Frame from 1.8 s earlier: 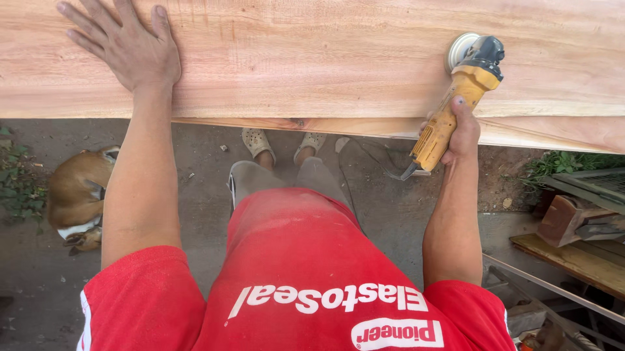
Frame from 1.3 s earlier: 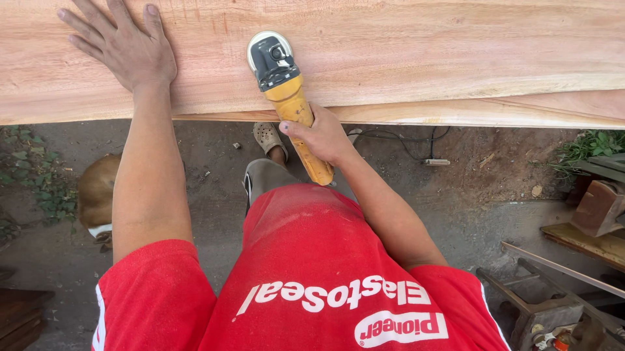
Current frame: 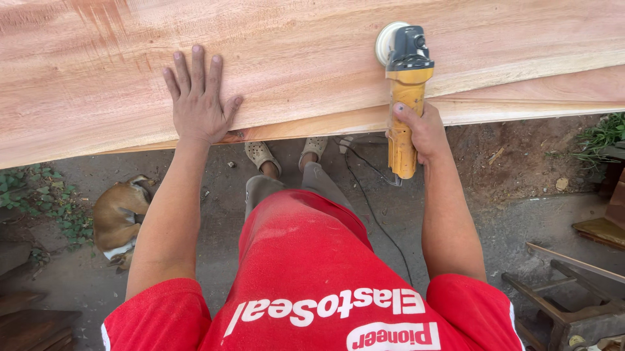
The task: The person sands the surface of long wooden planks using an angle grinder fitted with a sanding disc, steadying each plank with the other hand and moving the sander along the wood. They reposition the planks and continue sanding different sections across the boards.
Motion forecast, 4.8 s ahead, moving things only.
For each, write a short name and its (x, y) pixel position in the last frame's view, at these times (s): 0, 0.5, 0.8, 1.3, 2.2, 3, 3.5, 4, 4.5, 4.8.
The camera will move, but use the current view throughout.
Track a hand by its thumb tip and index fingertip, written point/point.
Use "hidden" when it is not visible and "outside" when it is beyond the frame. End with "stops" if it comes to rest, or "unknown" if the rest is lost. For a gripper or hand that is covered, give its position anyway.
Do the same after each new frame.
yellow angle grinder with sanding disc: (406, 96) (331, 92) (412, 83) (338, 68) (418, 73) (484, 66) (356, 83) (501, 58) (359, 117) (428, 116)
left hand: (241, 94)/(216, 55) (241, 93)/(204, 53) (242, 92)/(206, 53) (241, 85)/(198, 49) (238, 88)/(193, 53) (238, 86)/(191, 50) (238, 87)/(190, 50) (237, 85)/(193, 49) (239, 86)/(194, 51) (238, 81)/(198, 47)
right hand: (397, 106)/(395, 107) (328, 109)/(329, 102) (402, 95)/(401, 95) (332, 86)/(334, 82) (405, 85)/(404, 86) (470, 69)/(463, 74) (352, 97)/(353, 91) (488, 61)/(479, 67) (354, 139)/(354, 128) (418, 128)/(413, 126)

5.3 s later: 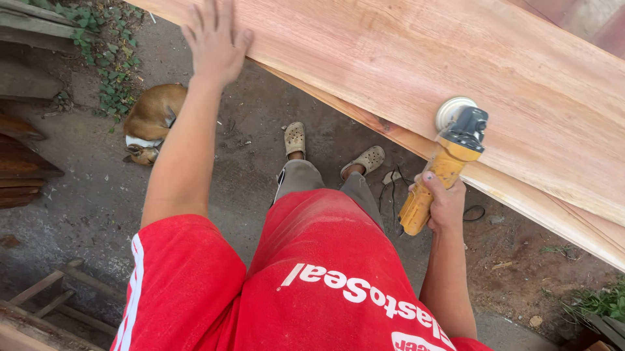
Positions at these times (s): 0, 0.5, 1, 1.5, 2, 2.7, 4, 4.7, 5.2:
yellow angle grinder with sanding disc: (444, 166) (360, 138) (388, 135) (339, 144) (361, 155) (391, 166) (310, 117) (347, 141) (359, 161)
right hand: (428, 175)/(429, 169) (346, 153)/(352, 148) (378, 140)/(378, 135) (325, 156)/(333, 150) (343, 163)/(348, 159) (375, 170)/(376, 169) (297, 130)/(307, 125) (332, 149)/(338, 144) (344, 170)/(349, 167)

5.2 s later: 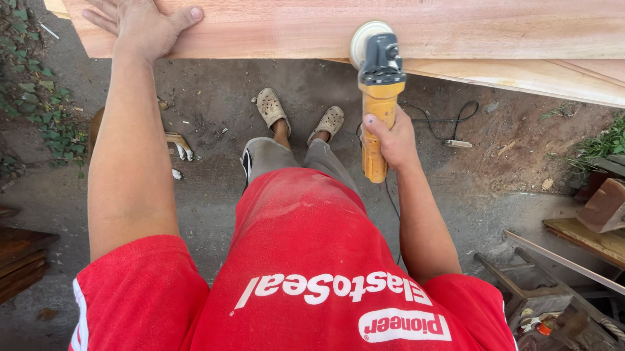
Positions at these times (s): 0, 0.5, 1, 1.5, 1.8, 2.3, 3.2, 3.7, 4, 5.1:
yellow angle grinder with sanding disc: (379, 100) (463, 104) (324, 62) (455, 59) (337, 59) (434, 64) (364, 7) (449, 8) outside (384, 9)
left hand: (202, 12)/outside (191, 10)/outside (199, 14)/outside (205, 13)/outside (203, 10)/outside (205, 10)/outside (358, 9)/(377, 31) (452, 3)/(428, 47) outside/(353, 20) (385, 7)/(394, 29)
right hand: (367, 117)/(368, 112) (458, 109)/(446, 110) (315, 80)/(320, 71) (447, 63)/(438, 68) (324, 74)/(329, 68) (427, 72)/(420, 75) (367, 36)/(359, 25) (444, 34)/(433, 24) (345, 28)/(340, 16) (386, 34)/(378, 25)

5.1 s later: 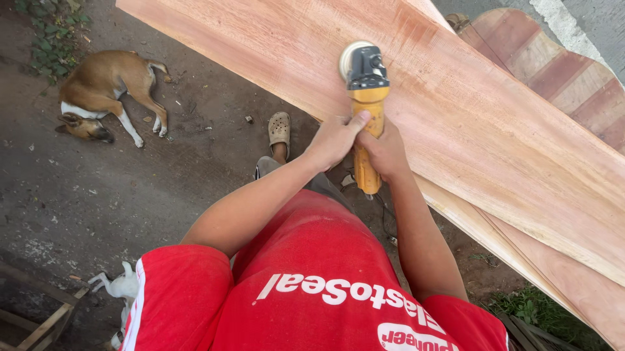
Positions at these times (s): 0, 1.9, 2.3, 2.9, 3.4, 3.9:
yellow angle grinder with sanding disc: (367, 112) (353, 75) (403, 96) (381, 44) (342, 7) (438, 85)
long pinkish wooden plank: (474, 127) hidden (456, 105) (432, 69) (408, 62) (448, 87)
right hand: (360, 129)/(359, 120) (334, 82)/(340, 86) (388, 87)/(384, 88) (366, 45)/(366, 52) (331, 12)/(334, 19) (439, 71)/(432, 75)

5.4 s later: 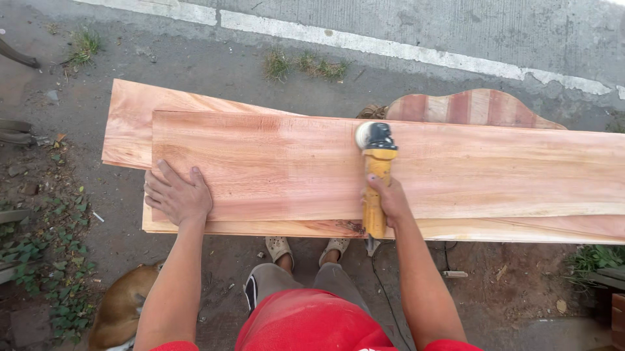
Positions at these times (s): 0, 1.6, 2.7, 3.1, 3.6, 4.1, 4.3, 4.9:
yellow angle grinder with sanding disc: (377, 175) (423, 189) (453, 214) (397, 197) (468, 194) (435, 191) (469, 190) (419, 190)
left hand: (194, 165)/(154, 157) (186, 172)/(153, 162) (273, 170)/(246, 149) (301, 171)/(275, 147) (293, 169)/(270, 146) (301, 156)/(283, 135) (292, 160)/(273, 140) (301, 167)/(275, 147)
right hand: (369, 176)/(368, 179) (415, 194)/(412, 196) (449, 211)/(440, 211) (391, 208)/(386, 201) (464, 196)/(453, 194) (432, 198)/(423, 193) (466, 192)/(455, 191) (415, 198)/(409, 194)

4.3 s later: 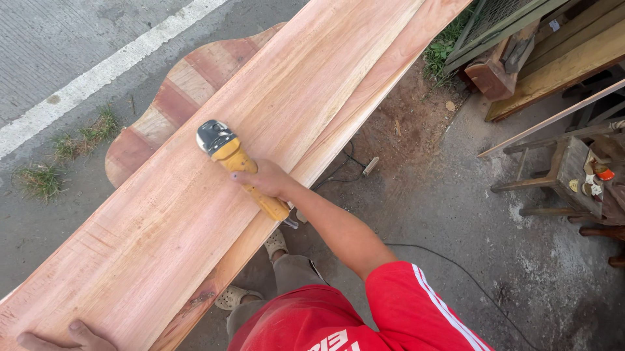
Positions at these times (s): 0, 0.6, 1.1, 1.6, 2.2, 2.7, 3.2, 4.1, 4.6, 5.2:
yellow angle grinder with sanding disc: (240, 167) (199, 216) (252, 147) (184, 244) (260, 144) (201, 214) (248, 173) (202, 275) outside outside
left hand: (67, 314)/(14, 330) (75, 318)/(23, 334) (70, 312)/(19, 326) (58, 318)/(10, 326) (52, 319)/(4, 329) (71, 321)/(19, 334) (67, 322)/(22, 333) outside outside outside
right hand: (234, 177)/(236, 175) (199, 230)/(200, 224) (244, 151)/(248, 155) (182, 255)/(185, 248) (253, 144)/(252, 147) (202, 225)/(203, 219) (246, 184)/(250, 184) (202, 286)/(204, 278) outside outside

